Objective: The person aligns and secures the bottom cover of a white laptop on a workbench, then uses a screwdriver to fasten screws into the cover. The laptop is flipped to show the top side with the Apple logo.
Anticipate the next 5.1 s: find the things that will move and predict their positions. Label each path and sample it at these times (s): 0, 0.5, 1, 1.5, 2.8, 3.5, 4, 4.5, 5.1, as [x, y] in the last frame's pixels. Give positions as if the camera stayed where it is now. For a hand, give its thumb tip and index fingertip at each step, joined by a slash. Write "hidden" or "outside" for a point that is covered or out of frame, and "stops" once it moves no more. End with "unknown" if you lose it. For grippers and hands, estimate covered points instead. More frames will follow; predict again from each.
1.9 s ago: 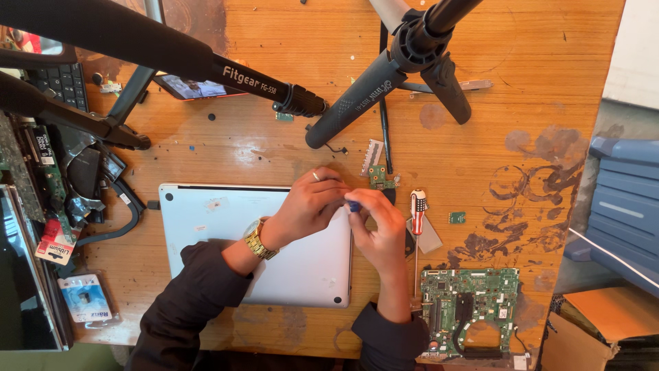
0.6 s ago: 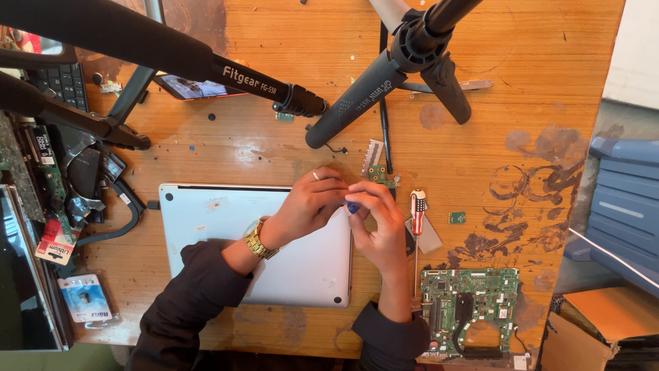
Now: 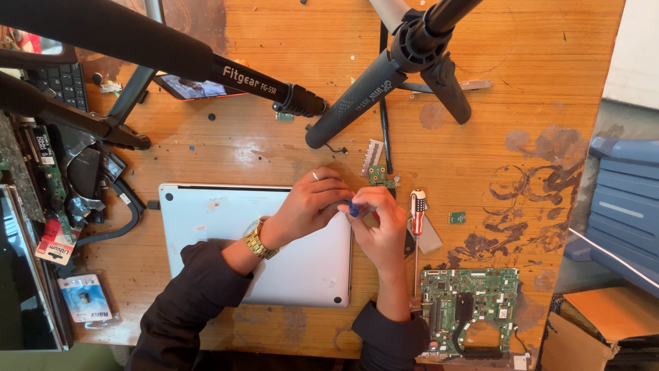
blue precision screwdriver: [353, 210] [355, 208] [349, 258] [145, 219] [123, 191] [118, 192] [118, 192] [121, 192] [125, 198]
left hand: [343, 205]/[350, 196] [345, 204]/[350, 196] [342, 216]/[351, 195] [137, 190]/[142, 188] [145, 191]/[146, 203] [144, 188]/[145, 197] [145, 188]/[145, 197] stops
right hand: [341, 205]/[354, 196] [345, 207]/[358, 196] [326, 244]/[344, 235] [149, 224]/[112, 215] [129, 198]/[93, 190] [134, 195]/[113, 180] [136, 195]/[114, 180] [131, 198]/[117, 185] [132, 205]/[119, 191]

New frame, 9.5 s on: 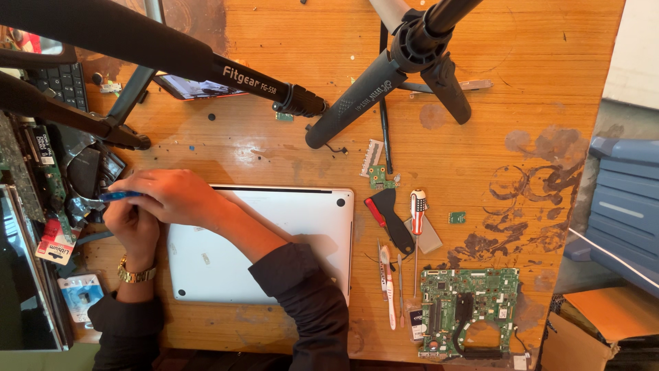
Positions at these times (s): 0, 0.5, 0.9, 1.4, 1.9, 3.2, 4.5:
white laptop: [257, 245] [257, 245] [257, 245] [257, 245] [257, 245] [257, 245] [263, 218]
blue precision screwdriver: [120, 196] [121, 200] [122, 197] [123, 198] [98, 224] hidden hidden
left hand: [142, 190]/[147, 193] [148, 190]/[148, 193] [146, 193]/[146, 195] [147, 191]/[148, 196] [136, 213]/[138, 215] [162, 304]/[156, 295] [159, 275]/[151, 267]
right hand: [128, 205]/[112, 190] [130, 204]/[114, 192] [128, 202]/[100, 182] [129, 207]/[113, 193] [107, 231]/[90, 217] [149, 322]/[126, 330] [158, 289]/[121, 303]

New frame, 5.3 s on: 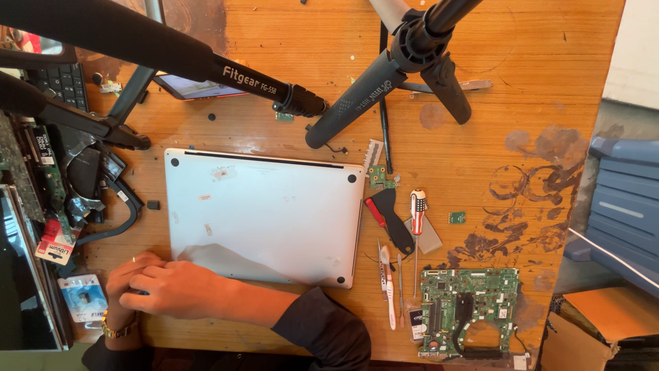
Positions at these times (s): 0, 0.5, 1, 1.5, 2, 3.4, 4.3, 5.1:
blue precision screwdriver: hidden hidden hidden hidden hidden [213, 290] [205, 303] [206, 301]
left hand: [164, 280]/[161, 268] [163, 280]/[162, 264] [160, 279]/[162, 264] [157, 277]/[164, 265] [144, 281]/[164, 272] [224, 287]/[224, 275] [224, 287]/[221, 280] [224, 288]/[219, 281]
right hand: [145, 299]/[129, 299] [143, 299]/[134, 301] [142, 300]/[127, 303] [141, 301]/[126, 304] [132, 308]/[119, 315] [213, 293]/[198, 291] [212, 295]/[202, 291] [216, 294]/[208, 291]

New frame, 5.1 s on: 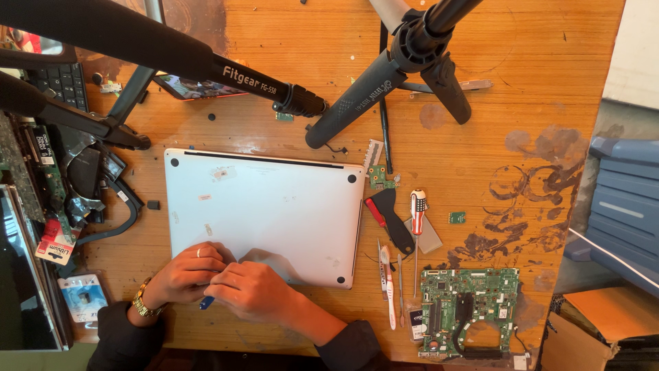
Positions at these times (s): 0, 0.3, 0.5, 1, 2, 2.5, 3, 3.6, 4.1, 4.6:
blue precision screwdriver: [207, 302] [204, 303] [205, 302] [205, 301] hidden hidden [277, 312] stops
left hand: [225, 289]/[220, 282] [222, 289]/[219, 282] [223, 289]/[220, 282] [221, 291]/[218, 285] [279, 290]/[281, 285] [280, 292]/[282, 285] [278, 295]/[279, 288] [281, 295]/[280, 289] [283, 297]/[285, 289] [282, 296]/[286, 286]
right hand: [216, 295]/[209, 292] [215, 295]/[202, 291] [215, 297]/[206, 292] [215, 295]/[207, 290] [288, 304]/[270, 294] [286, 304]/[271, 294] [283, 305]/[272, 294] [277, 307]/[279, 299] stops

